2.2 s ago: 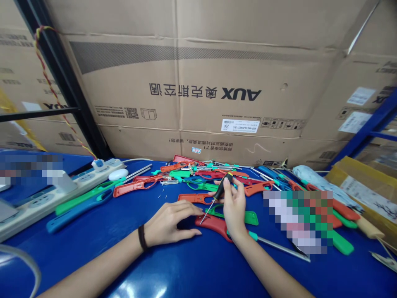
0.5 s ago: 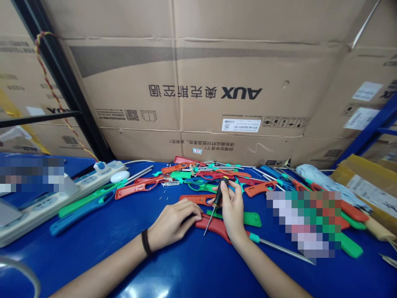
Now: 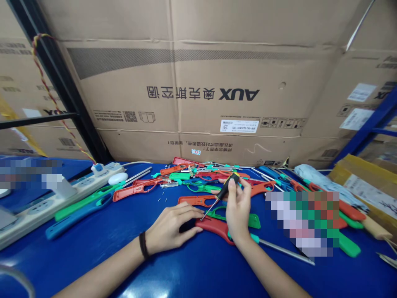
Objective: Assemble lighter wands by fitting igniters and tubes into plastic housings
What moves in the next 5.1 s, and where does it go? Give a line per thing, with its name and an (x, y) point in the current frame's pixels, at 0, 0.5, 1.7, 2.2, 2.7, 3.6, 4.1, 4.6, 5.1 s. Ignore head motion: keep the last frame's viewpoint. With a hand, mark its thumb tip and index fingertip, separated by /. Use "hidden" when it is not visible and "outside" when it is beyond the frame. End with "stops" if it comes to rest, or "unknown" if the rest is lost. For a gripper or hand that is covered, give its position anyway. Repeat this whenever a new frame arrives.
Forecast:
red lighter wand with metal tube: (226, 232) (227, 234) (228, 235) (228, 234) (232, 246) (237, 255) stops
black and yellow screwdriver: (221, 194) (216, 198) (216, 199) (215, 200) (215, 199) (215, 206) (214, 206) (217, 208) (213, 207)
left hand: (202, 231)/(208, 219) (203, 233)/(207, 221) (202, 234)/(207, 221) (202, 233)/(207, 222) (206, 242)/(211, 227) (211, 249)/(215, 234) stops
right hand: (231, 181)/(233, 180) (220, 191)/(227, 183) (218, 196)/(227, 185) (216, 196)/(225, 185) (222, 186)/(210, 185) (216, 197)/(214, 192) (225, 190)/(209, 195) (219, 195)/(213, 193) (221, 191)/(206, 197)

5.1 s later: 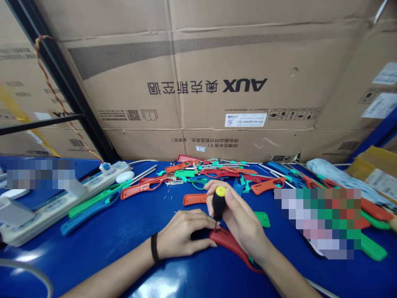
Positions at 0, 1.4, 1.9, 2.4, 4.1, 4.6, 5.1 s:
red lighter wand with metal tube: (244, 254) (242, 252) (241, 253) (239, 257) (218, 285) (141, 247) (94, 224)
black and yellow screwdriver: (218, 207) (221, 205) (219, 206) (216, 215) (293, 291) (284, 267) (276, 244)
left hand: (217, 248)/(221, 232) (217, 247)/(220, 231) (217, 246)/(219, 230) (215, 243)/(215, 228) (179, 277)/(191, 257) unknown
right hand: (226, 190)/(211, 196) (226, 187)/(214, 193) (225, 189)/(208, 195) (193, 214)/(219, 197) (283, 250)/(293, 276) unknown

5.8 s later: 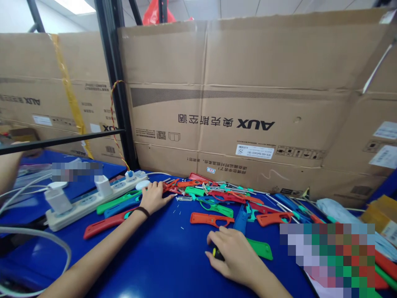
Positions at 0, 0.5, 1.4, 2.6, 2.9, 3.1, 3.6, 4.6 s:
black and yellow screwdriver: (220, 255) (227, 245) hidden (226, 237) (232, 233) hidden hidden hidden
red-orange housing half: (189, 184) (189, 184) (189, 184) (189, 184) (186, 178) (194, 194) (209, 243) (210, 244)
orange housing half: (212, 220) (212, 220) (206, 220) (213, 215) (221, 210) (220, 211) (220, 211) (216, 220)
left hand: (173, 194)/(164, 189) (167, 192)/(166, 182) (164, 191)/(170, 188) (181, 196)/(183, 192) (172, 187)/(175, 187) (182, 194)/(184, 183) (193, 225)/(197, 232) (194, 189)/(198, 189)
right hand: (211, 253)/(210, 249) (215, 239)/(210, 229) (211, 243)/(208, 231) (218, 232)/(215, 227) (220, 226)/(221, 220) (224, 224)/(223, 222) (225, 222)/(220, 226) (217, 231)/(219, 239)

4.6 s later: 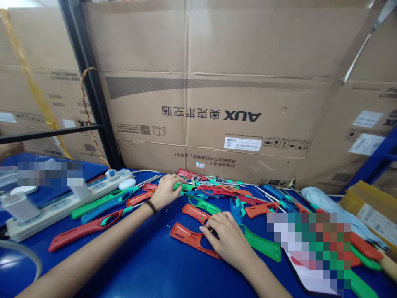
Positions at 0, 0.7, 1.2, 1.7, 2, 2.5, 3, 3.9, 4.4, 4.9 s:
metal tube with teal collar and igniter wires: hidden (188, 175) (190, 175) (192, 169) (222, 198) (210, 208) (211, 215) stops
left hand: (181, 185)/(185, 184) (177, 170)/(176, 173) (181, 169)/(176, 172) (187, 156)/(184, 159) (205, 183)/(205, 184) (194, 204)/(197, 204) (191, 209)/(195, 208) (193, 209)/(193, 214) (195, 210)/(192, 216) (194, 209)/(194, 212)
right hand: (203, 227)/(206, 234) (206, 224)/(207, 231) (207, 224)/(208, 231) (208, 216)/(206, 204) (221, 205)/(224, 190) (212, 211)/(207, 207) (210, 215)/(206, 210) (208, 219)/(203, 214) stops

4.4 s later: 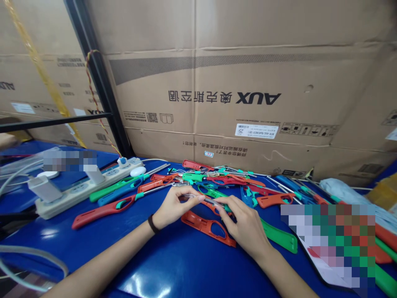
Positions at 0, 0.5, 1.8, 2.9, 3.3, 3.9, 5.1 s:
metal tube with teal collar and igniter wires: (221, 205) (221, 204) (223, 202) (224, 208) (223, 209) (228, 201) (246, 242)
left hand: (206, 197)/(203, 203) (204, 196)/(205, 200) (200, 191)/(197, 195) (207, 203)/(208, 200) (206, 204)/(211, 202) (205, 208)/(212, 194) (205, 215)/(211, 210)
right hand: (218, 206)/(213, 203) (219, 204)/(215, 203) (220, 203)/(219, 202) (218, 205)/(214, 210) (218, 206)/(214, 209) (224, 199)/(220, 202) (239, 239)/(237, 242)

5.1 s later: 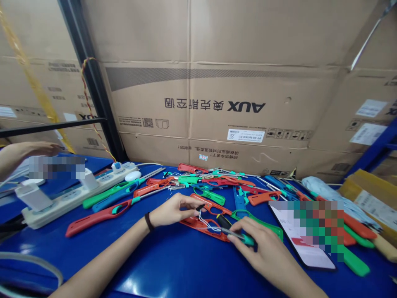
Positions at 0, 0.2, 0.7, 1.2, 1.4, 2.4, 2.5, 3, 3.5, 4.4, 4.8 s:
metal tube with teal collar and igniter wires: (239, 237) (242, 247) (243, 253) (245, 257) (244, 251) (238, 261) (238, 261) (239, 262) (241, 258) (238, 266) (236, 264)
left hand: (202, 214)/(207, 210) (201, 217)/(212, 214) (200, 222)/(216, 216) (201, 223)/(210, 215) (200, 235)/(207, 215) (199, 239)/(206, 220) (199, 239)/(206, 220) (199, 238)/(208, 221) (198, 232)/(209, 221) (200, 225)/(207, 226) (194, 225)/(204, 227)
right hand: (233, 234)/(231, 237) (234, 245)/(229, 244) (235, 249)/(231, 249) (236, 251)/(233, 252) (235, 246)/(231, 245) (229, 254)/(226, 252) (228, 255)/(226, 253) (229, 256)/(228, 254) (233, 255)/(229, 257) (232, 262)/(226, 263) (231, 261)/(225, 264)

